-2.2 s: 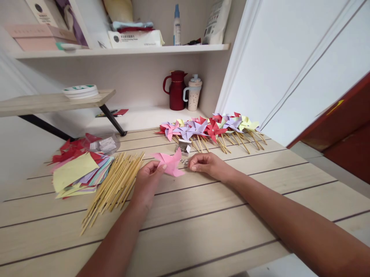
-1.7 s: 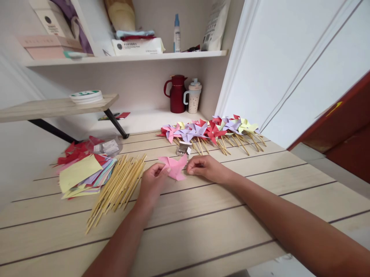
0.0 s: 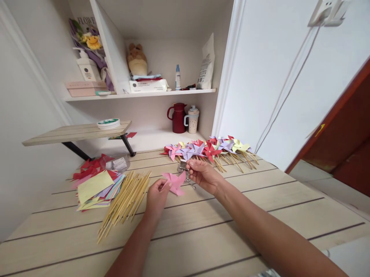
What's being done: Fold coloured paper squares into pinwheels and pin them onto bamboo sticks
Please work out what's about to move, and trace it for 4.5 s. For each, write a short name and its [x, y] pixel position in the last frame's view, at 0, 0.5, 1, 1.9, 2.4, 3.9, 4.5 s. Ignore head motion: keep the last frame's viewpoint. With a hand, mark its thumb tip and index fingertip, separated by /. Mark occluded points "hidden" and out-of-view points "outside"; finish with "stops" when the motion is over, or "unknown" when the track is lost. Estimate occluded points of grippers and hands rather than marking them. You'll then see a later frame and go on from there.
pink paper pinwheel: [175, 182] [167, 177] [168, 177] stops
left hand: [172, 184]/[171, 187] [165, 180]/[165, 181] [167, 180]/[166, 182] stops
right hand: [188, 164]/[189, 164] [198, 176]/[200, 178] [197, 185]/[198, 188] [193, 185]/[193, 185] [193, 185]/[190, 183] [189, 185]/[186, 185] [192, 172]/[193, 175]

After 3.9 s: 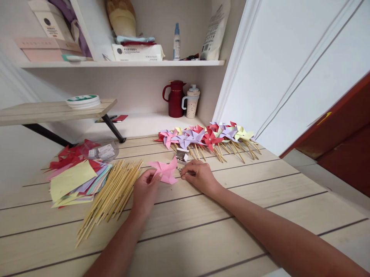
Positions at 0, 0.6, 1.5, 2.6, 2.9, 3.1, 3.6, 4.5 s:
pink paper pinwheel: [166, 171] [163, 170] [162, 169] [167, 172] [166, 172] [166, 171] [166, 172] [152, 168]
small metal thumbtack: hidden [187, 165] [166, 177] [167, 174] [166, 174] [166, 174] [167, 173] hidden
left hand: [162, 173]/[161, 177] [160, 173]/[159, 177] [158, 171]/[159, 175] [163, 173]/[161, 176] [164, 174]/[161, 176] [163, 174]/[161, 177] [164, 174]/[163, 176] [149, 171]/[149, 174]
right hand: [184, 177]/[181, 176] [189, 164]/[190, 168] [165, 177]/[167, 180] [170, 174]/[171, 177] [169, 173]/[170, 177] [169, 173]/[170, 176] [169, 172]/[170, 176] [179, 183]/[176, 186]

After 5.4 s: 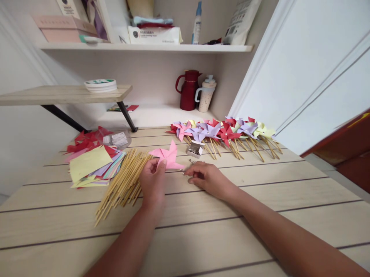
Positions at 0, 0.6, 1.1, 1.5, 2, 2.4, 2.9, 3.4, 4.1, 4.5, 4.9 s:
right hand: [190, 180]/[185, 177] [188, 174]/[183, 172] [190, 175]/[183, 172] [191, 175]/[183, 177] [202, 164]/[197, 165] [205, 163]/[200, 163] [201, 165]/[194, 163] [193, 166]/[187, 164] [196, 167]/[186, 166] [197, 167]/[190, 169] [195, 169]/[190, 169]

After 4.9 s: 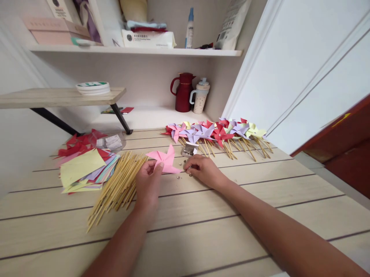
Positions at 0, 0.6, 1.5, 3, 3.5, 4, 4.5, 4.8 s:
pink paper pinwheel: [165, 161] [157, 158] [156, 158] [158, 158] [161, 158] stops
right hand: [190, 170]/[185, 171] [191, 171]/[184, 173] [186, 169]/[180, 168] [195, 174]/[195, 180] [195, 178]/[194, 176] [195, 169]/[191, 171] [195, 176]/[194, 175] [198, 177]/[195, 172]

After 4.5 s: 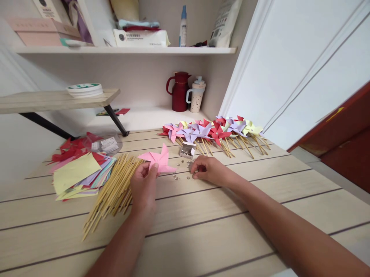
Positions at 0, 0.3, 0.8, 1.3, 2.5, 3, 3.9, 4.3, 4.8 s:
right hand: [194, 177]/[193, 175] [197, 177]/[193, 172] [198, 174]/[195, 173] [191, 177]/[188, 176] [191, 177]/[186, 174] [191, 177]/[185, 174] [188, 182]/[182, 178] [190, 177]/[185, 171] [194, 164]/[193, 165]

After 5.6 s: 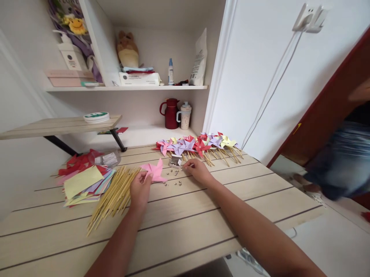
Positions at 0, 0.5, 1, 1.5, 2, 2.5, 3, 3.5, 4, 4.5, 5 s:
right hand: [186, 169]/[183, 171] [183, 170]/[183, 170] [185, 181]/[184, 183] [186, 179]/[185, 180] [182, 179]/[180, 180] [181, 179]/[179, 179] [182, 176]/[180, 175] [182, 185]/[184, 185] [182, 181]/[179, 181] [181, 177]/[176, 177] [181, 179]/[178, 177]

